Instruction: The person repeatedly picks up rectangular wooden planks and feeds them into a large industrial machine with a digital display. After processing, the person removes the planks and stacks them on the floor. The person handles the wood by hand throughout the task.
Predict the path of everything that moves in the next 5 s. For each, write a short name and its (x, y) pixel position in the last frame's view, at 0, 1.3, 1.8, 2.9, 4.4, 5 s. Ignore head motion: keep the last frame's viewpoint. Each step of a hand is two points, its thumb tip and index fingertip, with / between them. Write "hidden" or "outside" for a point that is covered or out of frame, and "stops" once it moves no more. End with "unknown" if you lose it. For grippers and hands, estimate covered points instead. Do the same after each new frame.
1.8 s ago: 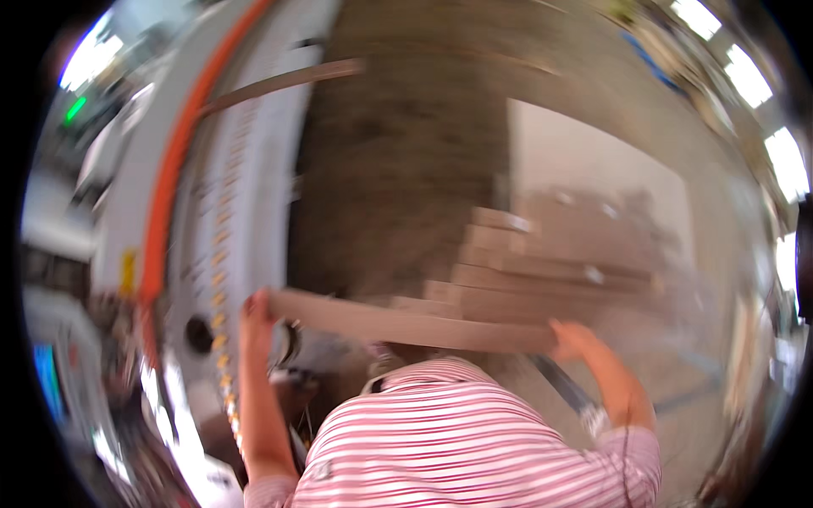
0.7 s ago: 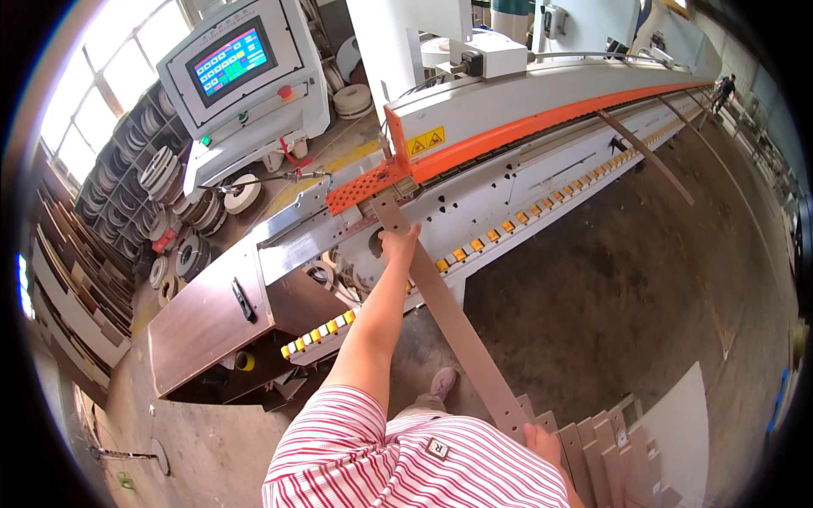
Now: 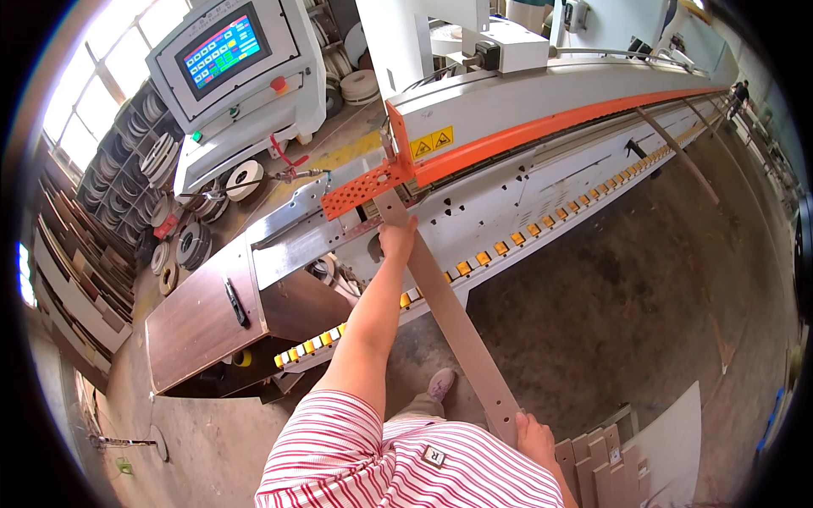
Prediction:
long brown wooden plank: (467, 345) (573, 365) (726, 158) stops
long brown wooden plank: hidden hidden (563, 507) (511, 430) (440, 302) (436, 283)
left hand: (416, 218)/(388, 225) (443, 207)/(435, 195) (437, 376)/(442, 365) (462, 275)/(461, 280) (397, 193)/(376, 203) (395, 190)/(381, 195)
right hand: (519, 415)/(523, 424) (572, 424)/(580, 418) (495, 459)/(500, 446) (493, 482)/(519, 467) (491, 367)/(500, 385) (489, 363)/(497, 380)

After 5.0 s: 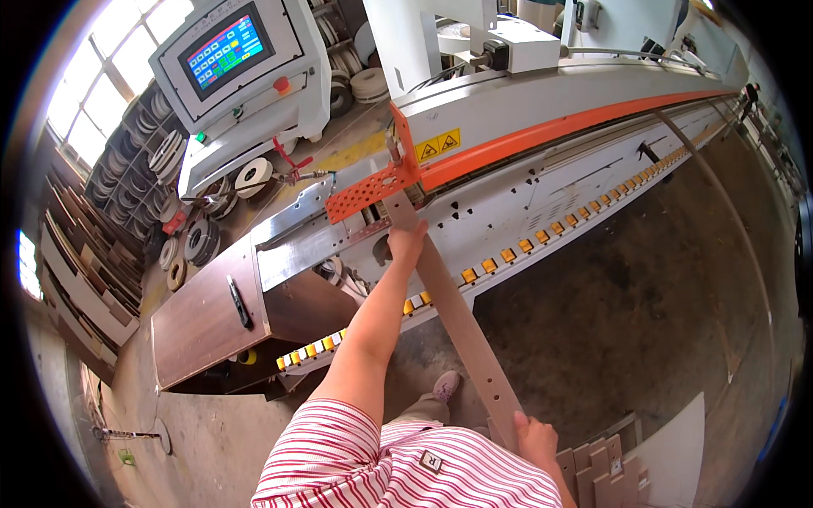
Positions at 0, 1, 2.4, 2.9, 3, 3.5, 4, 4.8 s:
long brown wooden plank: (474, 349) (754, 176) stops
long brown wooden plank: hidden outside (545, 492) (489, 448) (480, 440) (462, 388) (465, 361) (549, 357)
left hand: (425, 223)/(409, 226) (473, 327)/(476, 311) (478, 307)/(474, 304) (440, 247)/(416, 247) (431, 244)/(398, 245) (421, 230)/(398, 238) (417, 225)/(401, 231) (461, 207)/(453, 203)
right hand: (519, 414)/(525, 427) (538, 469)/(554, 457) outside outside (513, 495)/(513, 492) (513, 448)/(519, 457) (520, 437)/(525, 446) (572, 403)/(579, 399)

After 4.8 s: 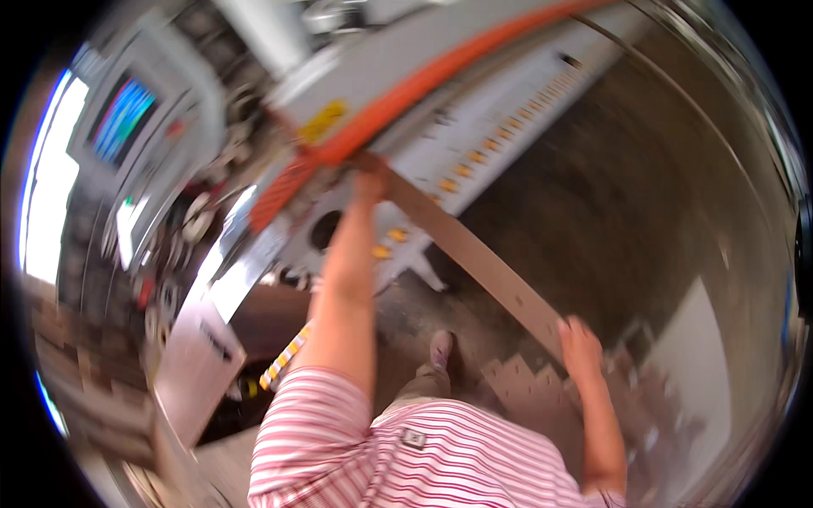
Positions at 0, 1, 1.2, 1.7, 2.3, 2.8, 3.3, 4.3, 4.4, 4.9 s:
long brown wooden plank: (508, 286) (700, 293) stops
long brown wooden plank: hidden (610, 463) (589, 448) (480, 362) (441, 315) (442, 301) (510, 275) (681, 275) stops
long brown wooden plank: hidden hidden hidden hidden hidden hidden hidden (555, 446) (551, 441) (479, 380)
left hand: (386, 167)/(378, 166) (489, 362)/(490, 362) (476, 330)/(480, 328) (337, 205)/(339, 212) (332, 196)/(329, 214) (337, 189)/(335, 211) (375, 155)/(371, 158) (454, 293)/(452, 289) (421, 236)/(422, 234) (348, 213)/(332, 222)
right hand: (561, 326)/(568, 320) (499, 378)/(506, 356) (497, 383)/(525, 349) (554, 429)/(565, 434) (524, 381)/(538, 384) (535, 371)/(547, 377) (572, 320)/(580, 316) (557, 437)/(567, 432) (564, 449)/(566, 451) (556, 472)/(565, 481)

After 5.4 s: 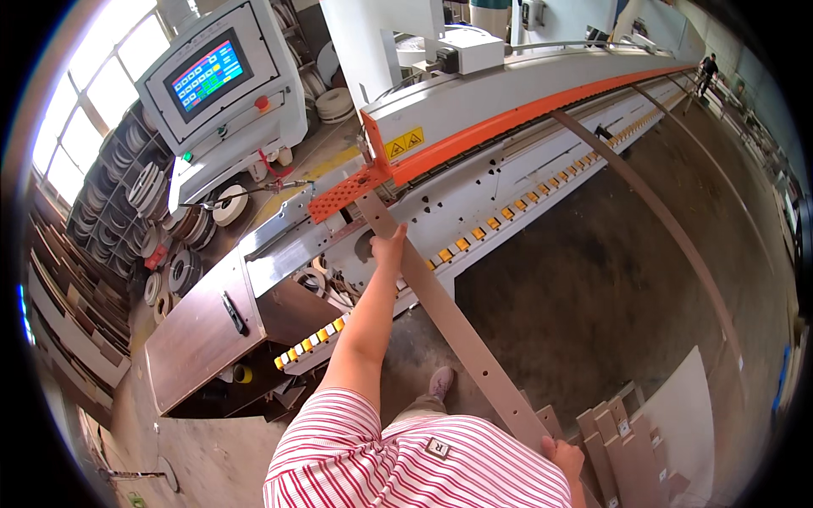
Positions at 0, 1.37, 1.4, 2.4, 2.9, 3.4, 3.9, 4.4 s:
long brown wooden plank: (476, 358) (497, 309) (501, 308) (675, 213) stops
long brown wooden plank: hidden hidden hidden outside (528, 470) (519, 448) (475, 357) (472, 341)
left hand: (405, 225)/(379, 239) (422, 203)/(408, 209) (425, 202)/(410, 206) (462, 376)/(460, 378) (447, 268)/(444, 265) (415, 229)/(413, 235) (406, 229)/(386, 240) (404, 219)/(389, 231)
right hand: (543, 440)/(554, 453) (570, 399)/(578, 415) (573, 396)/(581, 412) (490, 408)/(500, 397) (525, 472)/(539, 461) (541, 481)/(546, 494) (534, 436)/(549, 449) (531, 412)/(546, 428)

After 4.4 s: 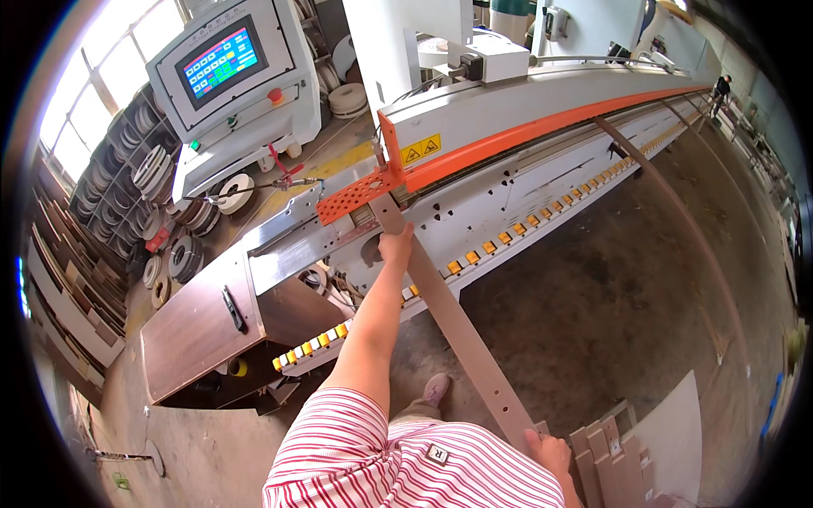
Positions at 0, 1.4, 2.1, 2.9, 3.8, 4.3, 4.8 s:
long brown wooden plank: (473, 353) (709, 226) stops
long brown wooden plank: outside outside outside (472, 392) (466, 354) (495, 335) (692, 275)
left hand: (410, 224)/(395, 235) (442, 238)/(436, 224) (490, 383)/(488, 386) (414, 238)/(387, 247) (406, 227)/(386, 240) (428, 214)/(416, 220) (441, 224)/(430, 215)
right hand: (527, 431)/(540, 445) (513, 436)/(519, 427) (479, 416)/(502, 397) (513, 474)/(525, 480) (520, 431)/(533, 442) (548, 410)/(557, 421) (534, 474)/(549, 473)

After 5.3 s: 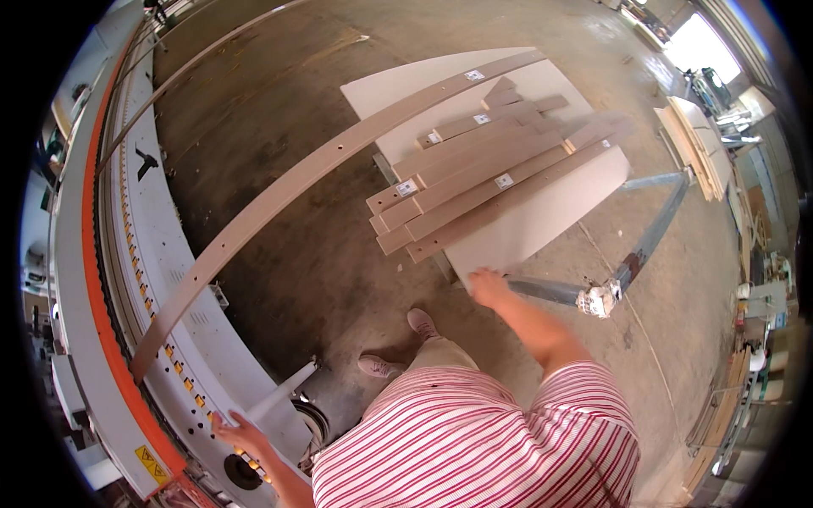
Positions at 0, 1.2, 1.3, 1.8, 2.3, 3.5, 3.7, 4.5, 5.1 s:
long brown wooden plank: (514, 203) (365, 344) (359, 362) (315, 399) (302, 398) (348, 211) stops
short brown wooden plank: (586, 136) (586, 136) (586, 136) (586, 136) (586, 136) (586, 136) (586, 136) (577, 126) (551, 90)
left hand: (228, 412)/(215, 413) (226, 434)/(224, 429) (217, 452)/(220, 448) (224, 455)/(234, 454) (218, 455)/(235, 459) (186, 399)/(183, 401) (287, 352)/(280, 344) (352, 290)/(347, 289) (352, 300)/(347, 302)
right hand: (472, 290)/(473, 276) (469, 264)/(476, 256) (483, 262)/(495, 254) (402, 314)/(423, 292) (374, 323)/(399, 302) (414, 251)/(426, 241) (488, 227)/(493, 235) (560, 146)/(579, 156) (541, 116)/(549, 127)

